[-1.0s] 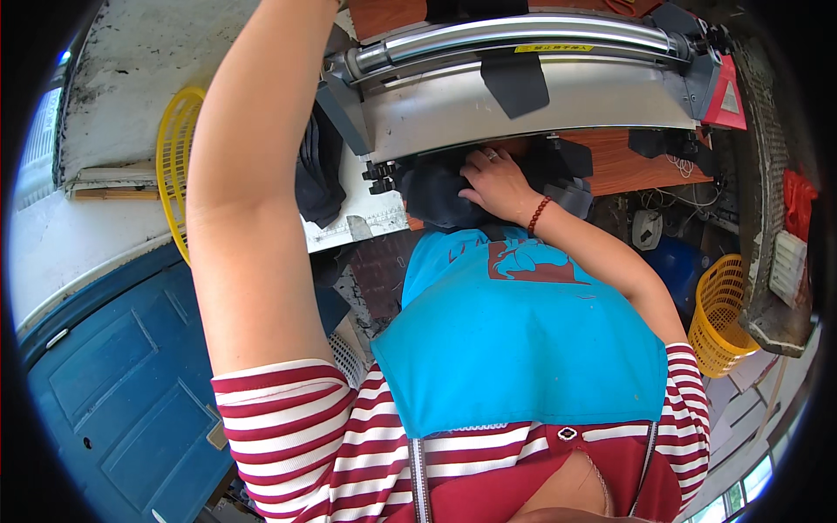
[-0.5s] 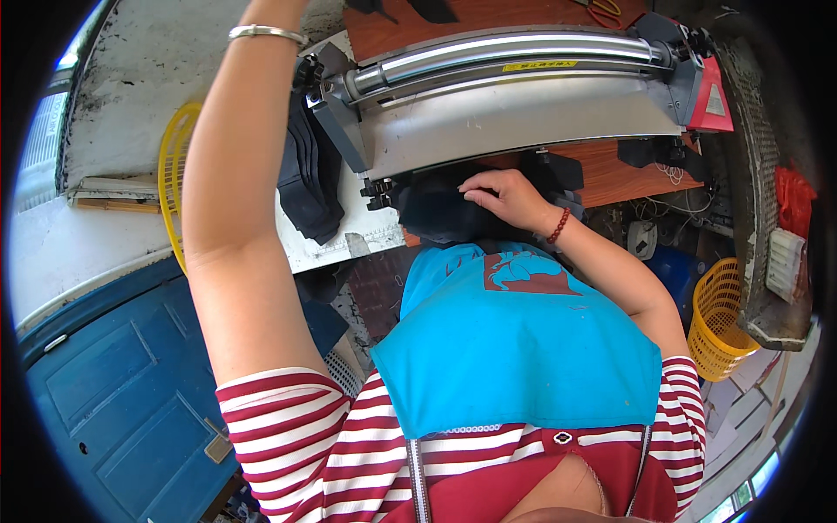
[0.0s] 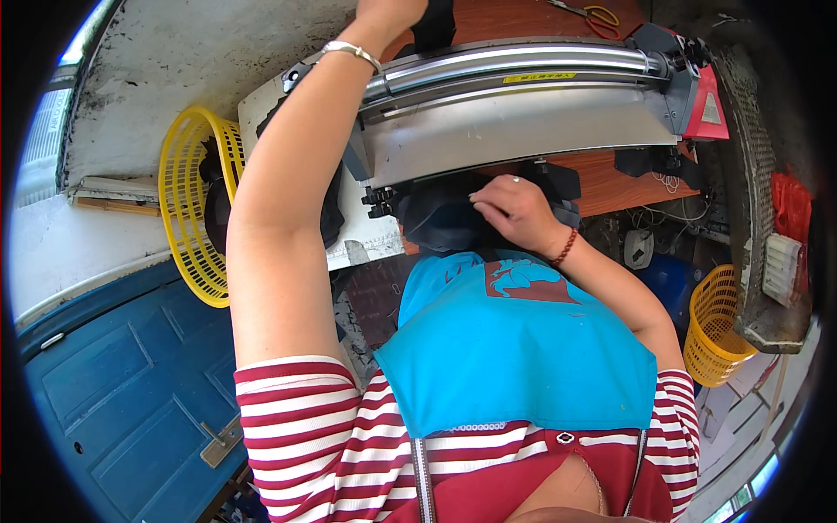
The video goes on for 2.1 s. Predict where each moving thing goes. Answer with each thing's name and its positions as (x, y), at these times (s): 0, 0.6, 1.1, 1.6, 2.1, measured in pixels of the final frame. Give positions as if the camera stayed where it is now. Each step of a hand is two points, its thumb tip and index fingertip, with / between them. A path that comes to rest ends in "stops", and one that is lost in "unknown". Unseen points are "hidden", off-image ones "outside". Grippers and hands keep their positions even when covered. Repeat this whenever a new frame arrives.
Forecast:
black fabric strip: (434, 24) (447, 33) (430, 41) (372, 27) hidden
black fabric strip: (481, 209) (509, 134) (507, 85) (507, 85) (450, 34)
black fabric strip: hidden hidden hidden (504, 158) (521, 135)
left hand: outside (458, 47)/(439, 57) outside outside (445, 47)/(430, 51)
right hand: (481, 207)/(476, 200) (524, 118)/(524, 103) (470, 217)/(474, 204) (522, 157)/(520, 141) (530, 129)/(533, 119)

